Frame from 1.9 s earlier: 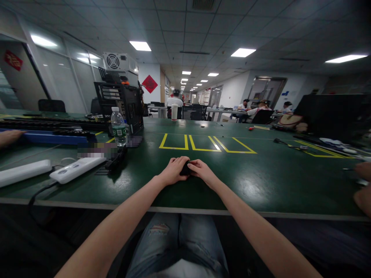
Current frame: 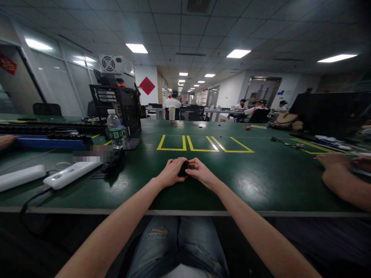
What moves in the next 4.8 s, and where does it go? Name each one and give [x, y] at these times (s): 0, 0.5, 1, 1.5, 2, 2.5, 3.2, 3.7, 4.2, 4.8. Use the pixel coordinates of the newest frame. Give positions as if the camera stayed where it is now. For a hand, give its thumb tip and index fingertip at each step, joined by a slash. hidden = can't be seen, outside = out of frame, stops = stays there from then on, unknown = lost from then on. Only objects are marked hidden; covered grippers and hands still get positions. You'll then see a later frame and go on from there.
small black cylindrical object: [184, 169] [183, 169] [183, 169] [183, 169] [183, 169] [183, 169] [185, 168] [185, 160] [186, 156] [185, 154]
left hand: [185, 178]/[189, 163] [185, 177]/[188, 163] [185, 177]/[189, 163] [185, 178]/[189, 162] [185, 177]/[188, 162] [185, 177]/[188, 162] [186, 177]/[190, 160] [187, 168]/[190, 151] [187, 163]/[190, 151] [184, 165]/[188, 150]
right hand: [185, 170]/[188, 164] [186, 167]/[186, 165] [186, 166]/[188, 164] [186, 167]/[188, 164] [186, 170]/[187, 164] [187, 169]/[187, 164] [184, 169]/[182, 162] [185, 160]/[183, 154] [187, 154]/[187, 151] [187, 151]/[185, 149]

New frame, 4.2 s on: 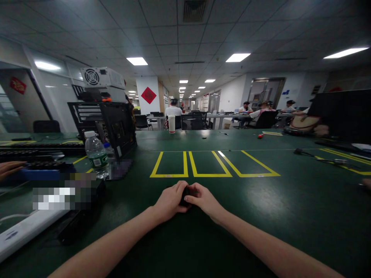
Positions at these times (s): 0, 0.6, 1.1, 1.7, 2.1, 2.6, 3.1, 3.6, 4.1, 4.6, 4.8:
right hand: [185, 198]/[185, 191] [186, 190]/[183, 184] [184, 187]/[181, 185] [184, 189]/[181, 185] [184, 190]/[181, 183] [184, 190]/[183, 184] [184, 191]/[182, 187] stops

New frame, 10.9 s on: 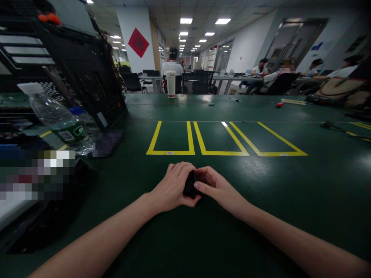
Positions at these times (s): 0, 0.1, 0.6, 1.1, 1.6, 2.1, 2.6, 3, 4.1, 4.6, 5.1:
right hand: [197, 184]/[194, 176] [196, 186]/[194, 178] [196, 185]/[194, 176] [197, 185]/[197, 178] [196, 189]/[197, 178] [197, 189]/[197, 177] [196, 184]/[195, 177] [198, 184]/[197, 178] [197, 195]/[197, 177] [197, 183]/[195, 177] [197, 183]/[196, 176]

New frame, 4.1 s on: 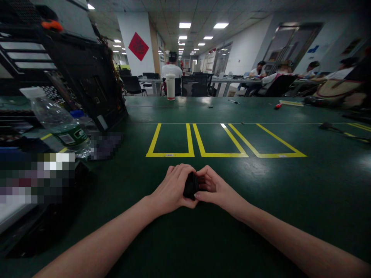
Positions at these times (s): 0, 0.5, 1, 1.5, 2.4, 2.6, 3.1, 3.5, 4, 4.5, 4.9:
right hand: [196, 197]/[196, 179] [196, 185]/[194, 179] [196, 185]/[196, 178] [196, 194]/[195, 179] [197, 190]/[197, 179] stops

